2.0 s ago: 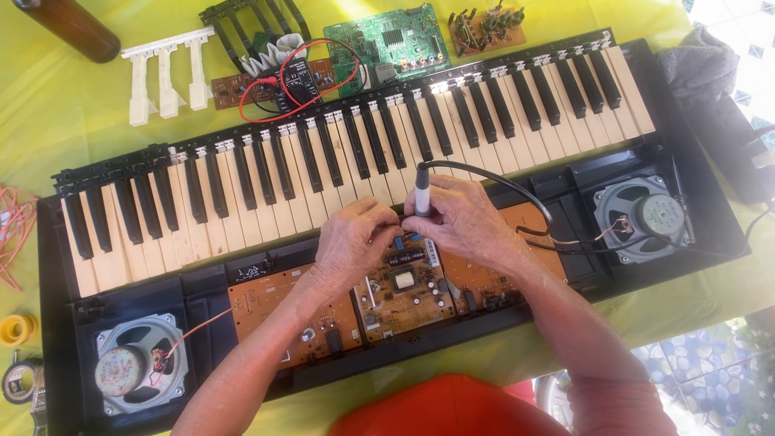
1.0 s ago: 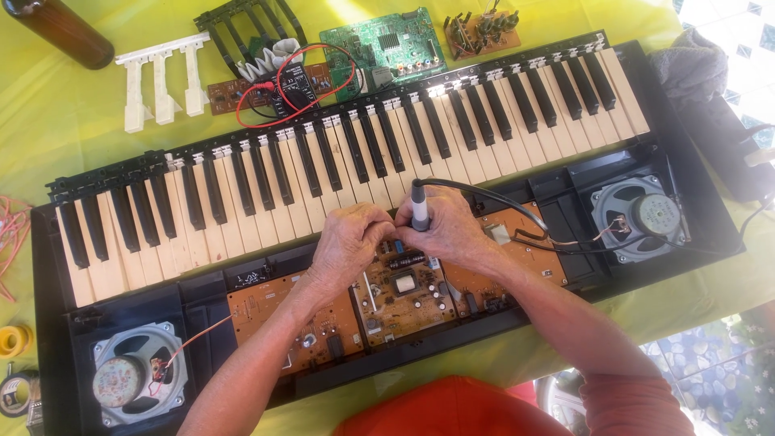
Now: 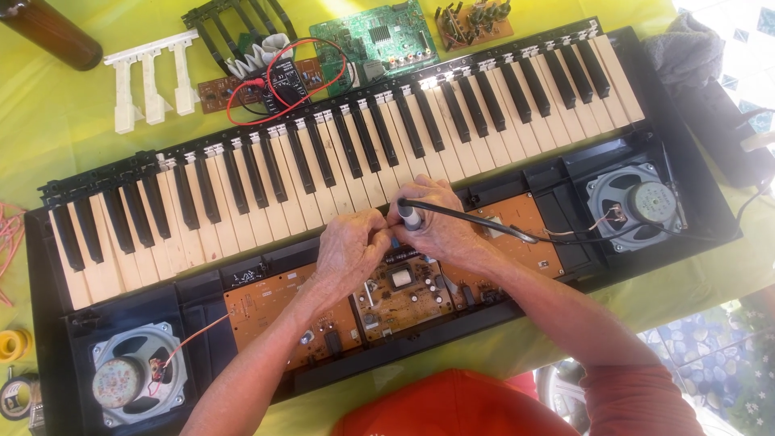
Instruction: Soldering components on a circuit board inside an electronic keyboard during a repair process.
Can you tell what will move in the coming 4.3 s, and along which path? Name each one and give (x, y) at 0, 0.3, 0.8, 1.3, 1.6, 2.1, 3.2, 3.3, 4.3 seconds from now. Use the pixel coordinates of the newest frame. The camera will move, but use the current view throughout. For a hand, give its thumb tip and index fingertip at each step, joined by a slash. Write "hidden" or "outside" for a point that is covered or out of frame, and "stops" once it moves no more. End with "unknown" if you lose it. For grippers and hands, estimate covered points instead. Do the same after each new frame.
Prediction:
white and grey corded soldering iron: (411, 218) (416, 211) (420, 208) (415, 202) (415, 203) (416, 205) (417, 203) stops
right hand: (392, 228)/(397, 225) (394, 231)/(394, 223) (407, 223)/(401, 200) (408, 221)/(409, 209) (405, 218)/(408, 207) (404, 218)/(413, 212) (406, 220)/(400, 205) stops

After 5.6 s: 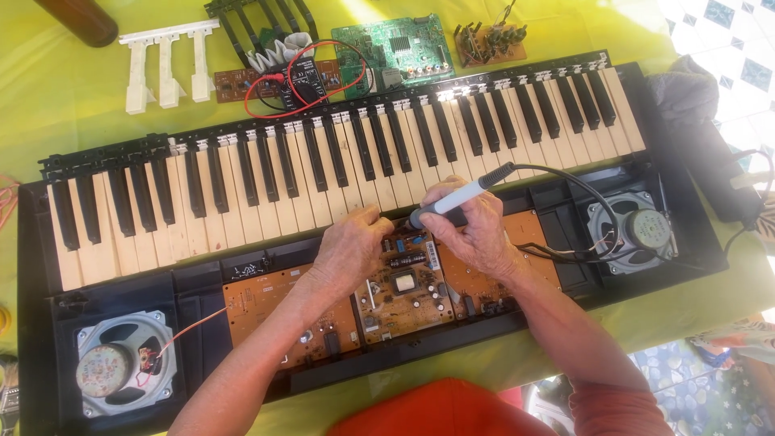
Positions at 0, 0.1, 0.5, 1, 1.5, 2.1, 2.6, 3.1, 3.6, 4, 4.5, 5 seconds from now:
white and grey corded soldering iron: (453, 200) (452, 199) (446, 193) (454, 215) (473, 193) (446, 208) (440, 222) (436, 243) (431, 251) (430, 253) (431, 255) (442, 252)
left hand: (377, 240)/(385, 237) (376, 240)/(383, 238) (377, 242)/(380, 239) (373, 240)/(381, 239) (371, 251)/(375, 240) (363, 265)/(366, 262) (360, 263)/(362, 261) (357, 261)/(359, 261) (353, 263)/(359, 262) (348, 263)/(353, 261) stops
right hand: (422, 213)/(424, 201) (422, 213)/(423, 200) (419, 212)/(422, 199) (407, 227)/(415, 218) (434, 227)/(429, 214) (407, 241)/(405, 228) (401, 250)/(398, 237) (395, 265)/(395, 252) stops

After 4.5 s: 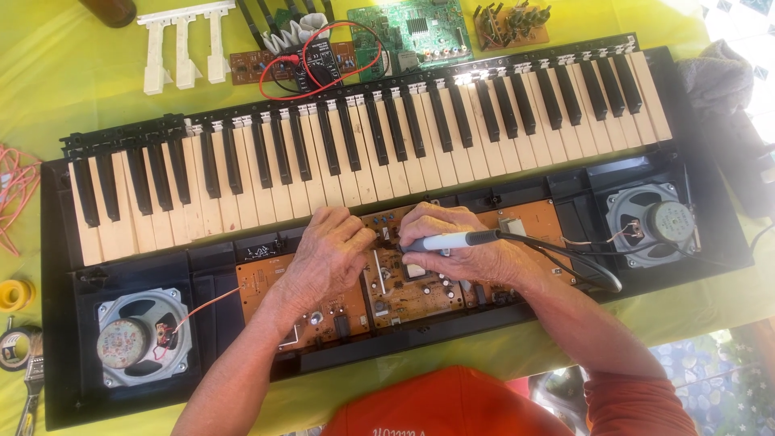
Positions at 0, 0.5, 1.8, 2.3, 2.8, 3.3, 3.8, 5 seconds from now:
white and grey corded soldering iron: (442, 241) (453, 237) (455, 241) (446, 244) (435, 260) (433, 257) (440, 267) (436, 259)
left hand: (359, 248)/(364, 247) (355, 246)/(363, 246) (363, 248)/(375, 245) (382, 263)/(381, 239) (389, 303)/(378, 238) (381, 301)/(381, 234) (382, 299)/(380, 236) (377, 299)/(377, 247)
right hand: (400, 254)/(401, 244) (402, 252)/(405, 240) (411, 248)/(416, 247) (406, 250)/(411, 250) (404, 257)/(406, 258) (403, 255)/(408, 256) (407, 261)/(413, 262) (401, 260)/(405, 261)

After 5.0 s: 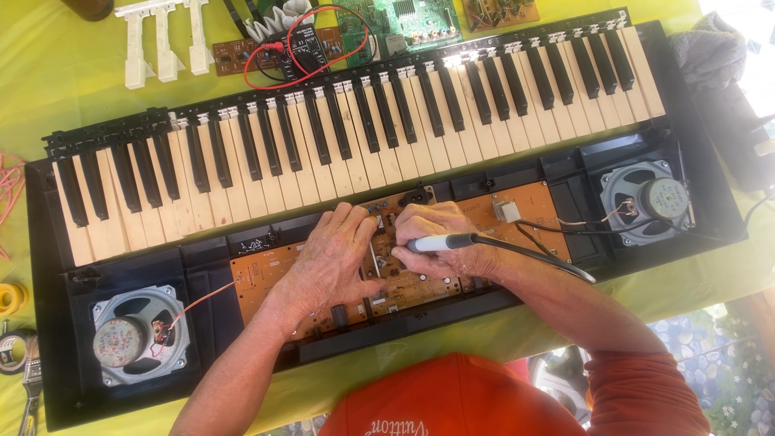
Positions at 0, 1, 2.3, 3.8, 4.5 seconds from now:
white and grey corded soldering iron: (430, 243) (429, 239) (429, 228) (429, 233) (492, 233)
left hand: (374, 287)/(371, 235) (374, 287)/(373, 233) (372, 288)/(372, 234) (373, 289)/(372, 235) (397, 290)/(377, 232)
right hand: (395, 246)/(399, 247) (390, 246)/(390, 244) (391, 242)/(396, 240) (392, 249)/(395, 247) (461, 247)/(463, 238)

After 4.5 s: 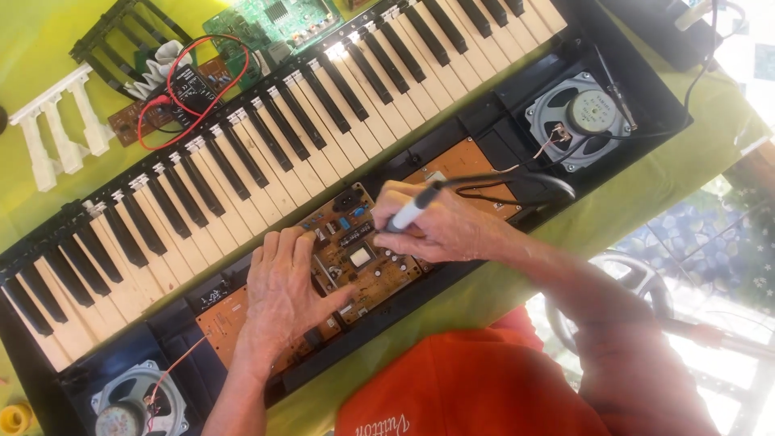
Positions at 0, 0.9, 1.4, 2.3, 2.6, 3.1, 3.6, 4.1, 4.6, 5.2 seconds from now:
white and grey corded soldering iron: (407, 214) (444, 219) (451, 220) (460, 216) (446, 225) (447, 228) (440, 238) (448, 240) (443, 241) (445, 232)
left hand: (351, 293)/(314, 244) (358, 271)/(357, 253) (360, 264)/(361, 259) stops
right hand: (381, 239)/(380, 229) (399, 231)/(404, 220) (398, 234)/(403, 223) (408, 229)/(414, 222) (400, 233)/(407, 227) (400, 236)/(407, 230) (393, 250)/(398, 241) (395, 254)/(399, 243) (391, 253)/(397, 244) (399, 240)/(407, 236)

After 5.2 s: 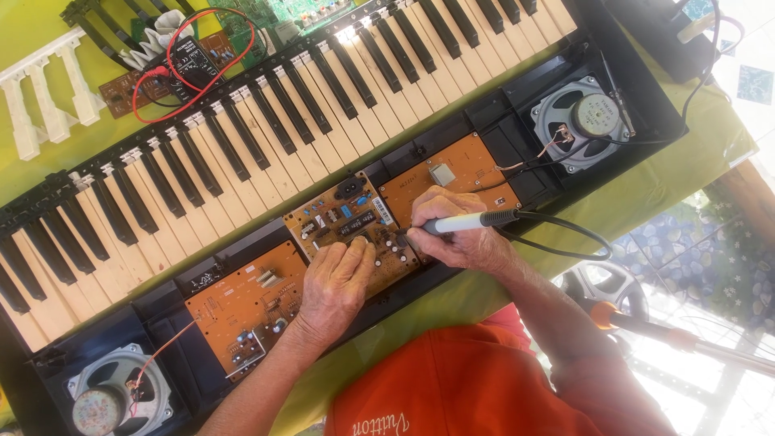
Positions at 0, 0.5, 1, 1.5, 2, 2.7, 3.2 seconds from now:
white and grey corded soldering iron: (455, 223) (471, 231) (432, 244) (432, 242) (432, 239) (444, 233) (433, 242)
right hand: (408, 230)/(416, 226) (412, 236)/(421, 234) (392, 246)/(396, 244) (391, 246)/(397, 245) (389, 247)/(394, 245) (394, 242)/(403, 238) (391, 249)/(398, 248)

